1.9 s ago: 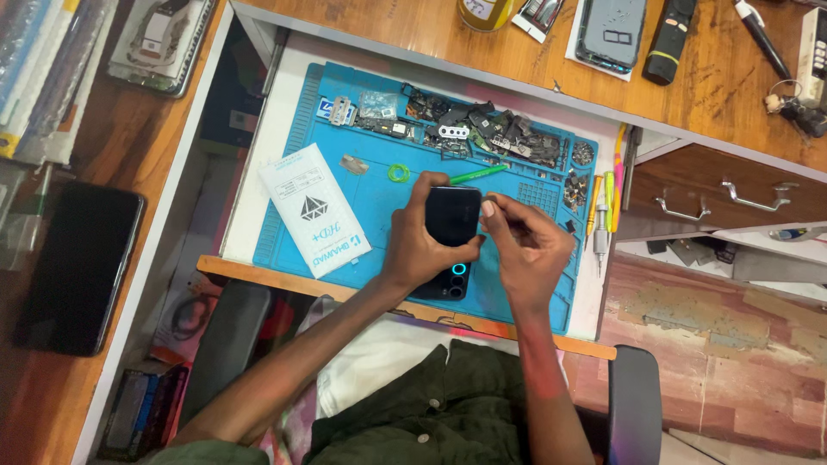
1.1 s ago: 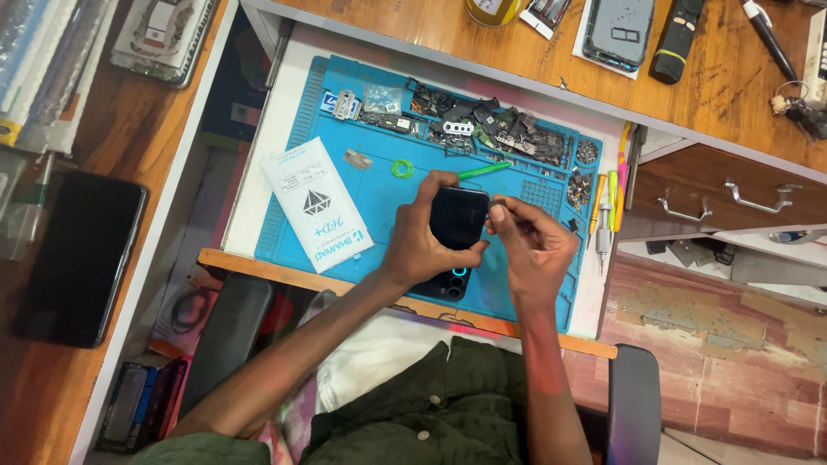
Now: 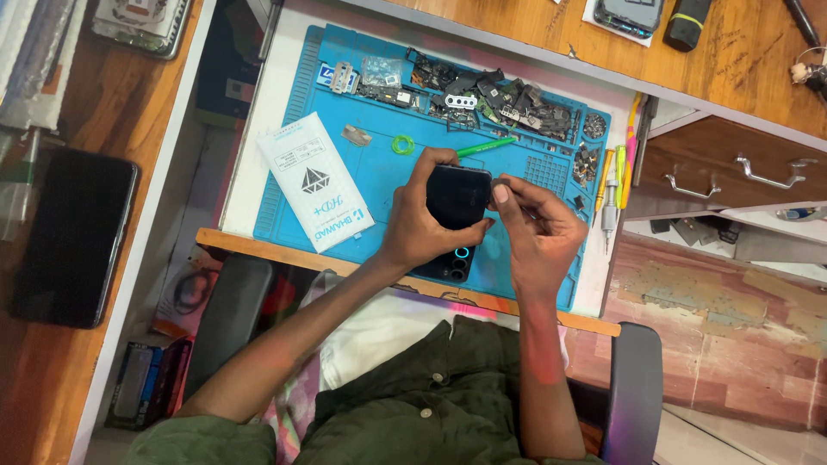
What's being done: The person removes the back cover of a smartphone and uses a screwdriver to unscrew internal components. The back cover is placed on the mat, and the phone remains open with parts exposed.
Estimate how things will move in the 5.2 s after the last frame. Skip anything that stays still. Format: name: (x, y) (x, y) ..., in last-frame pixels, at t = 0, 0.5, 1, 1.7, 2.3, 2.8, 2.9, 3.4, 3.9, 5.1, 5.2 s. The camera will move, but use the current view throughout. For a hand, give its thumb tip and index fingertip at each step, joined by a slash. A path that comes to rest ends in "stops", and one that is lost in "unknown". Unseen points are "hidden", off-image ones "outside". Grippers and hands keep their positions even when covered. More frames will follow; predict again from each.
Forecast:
thin silver metal pry tool: (357, 136) (357, 136) (357, 136) (357, 136) (357, 136) (357, 136) (357, 136) (361, 124) (429, 89) (484, 169) (483, 168)
small dark metal blade: (494, 185) (492, 180) (496, 181) (501, 186) (507, 202) (581, 188) (588, 185) (581, 183) stops
left hand: (489, 224)/(456, 163) (487, 223)/(460, 161) (486, 230)/(464, 162) (488, 230)/(465, 165) (495, 230)/(468, 165) (490, 215)/(461, 170) (490, 214)/(461, 169) (493, 236)/(462, 194) (485, 205)/(443, 172) (482, 206)/(447, 159) (484, 206)/(443, 162)
right hand: (499, 193)/(506, 178) (499, 189)/(507, 177) (501, 192)/(507, 179) (502, 196)/(514, 183) (519, 205)/(519, 193) (584, 193)/(589, 177) (588, 189)/(605, 169) (373, 132)/(380, 116) (439, 103)/(445, 76) (491, 176)/(499, 161) (487, 175)/(494, 165)

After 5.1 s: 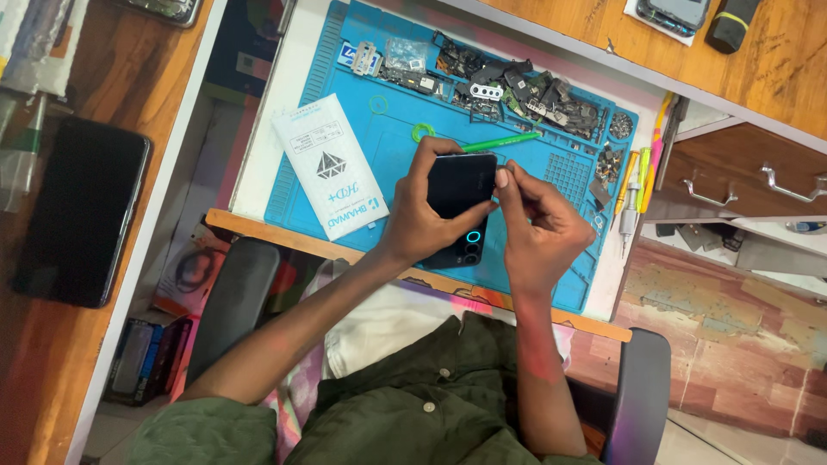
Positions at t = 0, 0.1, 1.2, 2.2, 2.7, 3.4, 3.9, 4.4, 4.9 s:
black smartphone: (457, 209) (458, 208) (469, 213) (472, 214) (473, 215) stops
phone panel with black face and gray reverse: (459, 203) (459, 201) (470, 208) (473, 211) (475, 214) (477, 210) stops
left hand: (492, 205)/(459, 153) (494, 205)/(455, 156) (502, 226)/(474, 168) (500, 225)/(485, 168) (503, 228)/(491, 173) (502, 224)/(489, 165) (505, 230)/(494, 172) stops
right hand: (504, 174)/(514, 160) (500, 173)/(509, 164) (514, 185)/(523, 168) (531, 178)/(524, 166) (532, 175)/(524, 169) (531, 184)/(528, 171) (545, 185)/(533, 173) (542, 183)/(524, 168) (539, 182)/(516, 165)

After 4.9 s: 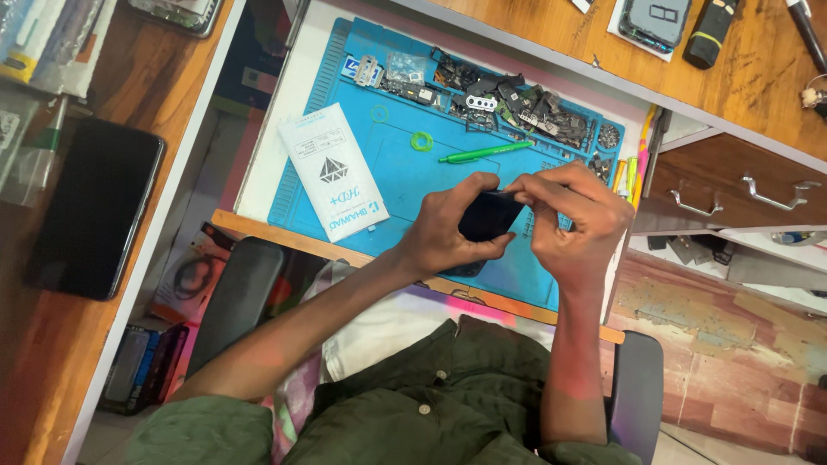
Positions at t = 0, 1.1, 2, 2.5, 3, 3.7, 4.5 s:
thin silver metal pry tool: (508, 194) (501, 186) (493, 182) (497, 171) (512, 182) (502, 180) (490, 175)
left hand: (510, 242)/(498, 187) (512, 242)/(497, 185) (515, 242)/(484, 164) (520, 225)/(487, 164) (516, 236)/(490, 179) (516, 241)/(484, 167) (519, 243)/(489, 168)
right hand: (540, 193)/(519, 178) (522, 185)/(511, 175) (522, 184)/(502, 172) (507, 175)/(505, 163) (531, 175)/(521, 165) (527, 179)/(513, 167) (517, 175)/(504, 164)

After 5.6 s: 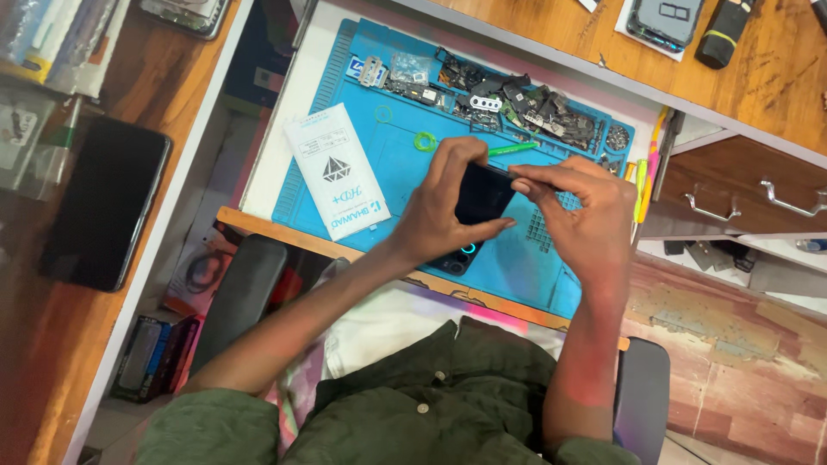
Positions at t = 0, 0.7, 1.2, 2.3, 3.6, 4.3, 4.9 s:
black smartphone: (473, 214) (469, 214) (472, 217) (447, 225) (436, 226) (665, 282) (706, 379)
phone panel with black face and gray reverse: (476, 209) (472, 209) (473, 213) (447, 220) (439, 228) (665, 282) (706, 379)
thin silver metal pry tool: (510, 177) (499, 178) (505, 192) (424, 132) (431, 146) stops
left hand: (510, 224)/(484, 153) (496, 214)/(481, 164) (500, 230)/(487, 174) (466, 201)/(454, 188) (439, 195)/(444, 202) (696, 241)/(705, 231) (758, 327)/(775, 351)
right hand: (514, 182)/(517, 160) (520, 192)/(503, 163) (523, 193)/(509, 151) (426, 145)/(420, 114) (468, 185)/(458, 178) (724, 279)/(730, 242) (725, 371)/(760, 366)

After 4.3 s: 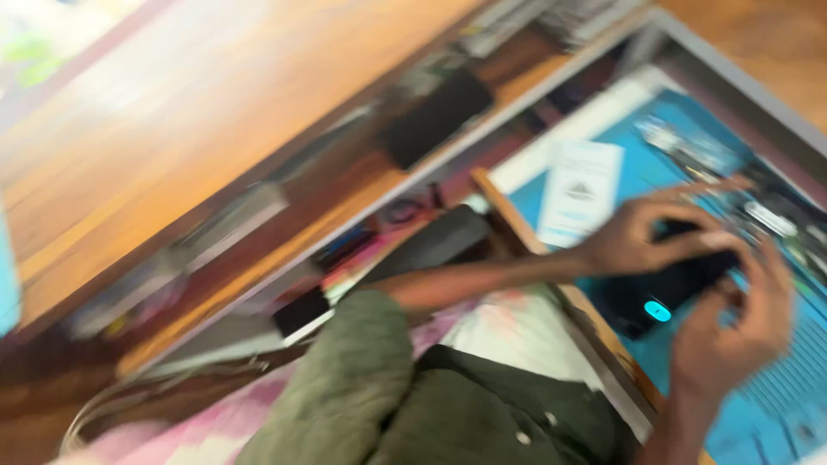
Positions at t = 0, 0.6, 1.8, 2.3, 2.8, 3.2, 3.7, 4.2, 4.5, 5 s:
black smartphone: (672, 282) (720, 391) (500, 232) (496, 228) (515, 241) (517, 230) (516, 229) (520, 224) (508, 218) (509, 215)
phone panel with black face and gray reverse: (672, 282) (720, 391) (506, 266) (507, 283) (533, 255) (541, 228) (536, 213) (545, 218) (535, 208) (529, 208)
left hand: (701, 245)/(711, 237) (772, 340)/(790, 365) (512, 185)/(536, 196) (509, 175)/(529, 186) (541, 211)/(560, 177) (545, 204)/(529, 157) (545, 209)/(521, 152) (553, 220)/(526, 152) (545, 210)/(506, 144) (542, 207)/(506, 148)
right hand: (725, 277)/(729, 242) (739, 383)/(775, 380) (537, 268)/(521, 263) (525, 297)/(524, 293) (566, 240)/(567, 237) (529, 243)/(567, 195) (520, 252)/(521, 229) (526, 261)/(534, 254) (511, 256)/(530, 215) (515, 268)/(521, 241)

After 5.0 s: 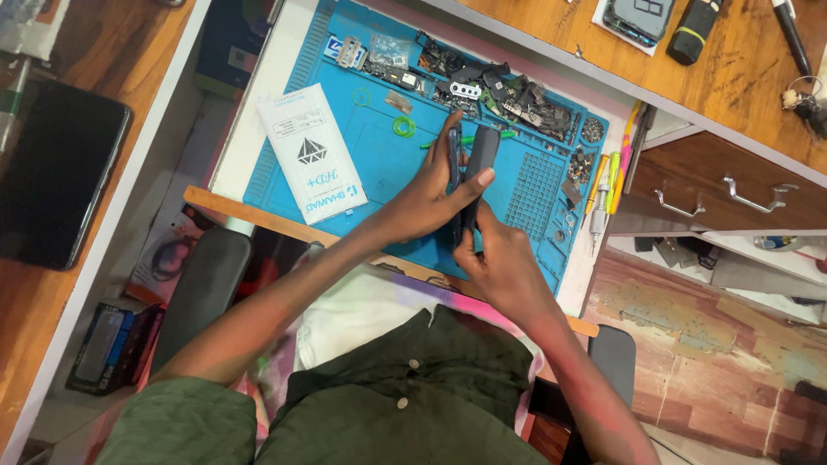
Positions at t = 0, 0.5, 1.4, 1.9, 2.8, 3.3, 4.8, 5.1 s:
black smartphone: (456, 186) (450, 186) (453, 188) (447, 183) (449, 186) (451, 186) (445, 184) (440, 181)
left hand: (490, 177)/(456, 112) (485, 169)/(447, 108) (482, 175)/(455, 114) (478, 168)/(450, 110) (477, 168)/(450, 110) (478, 172)/(451, 113) (473, 181)/(455, 103) (468, 184)/(450, 90)
right hand: (460, 242)/(468, 214) (461, 229)/(473, 194) (473, 235)/(477, 225) (446, 246)/(467, 206) (466, 233)/(475, 240) (471, 230)/(478, 240) (478, 224)/(489, 204) (469, 224)/(493, 186)

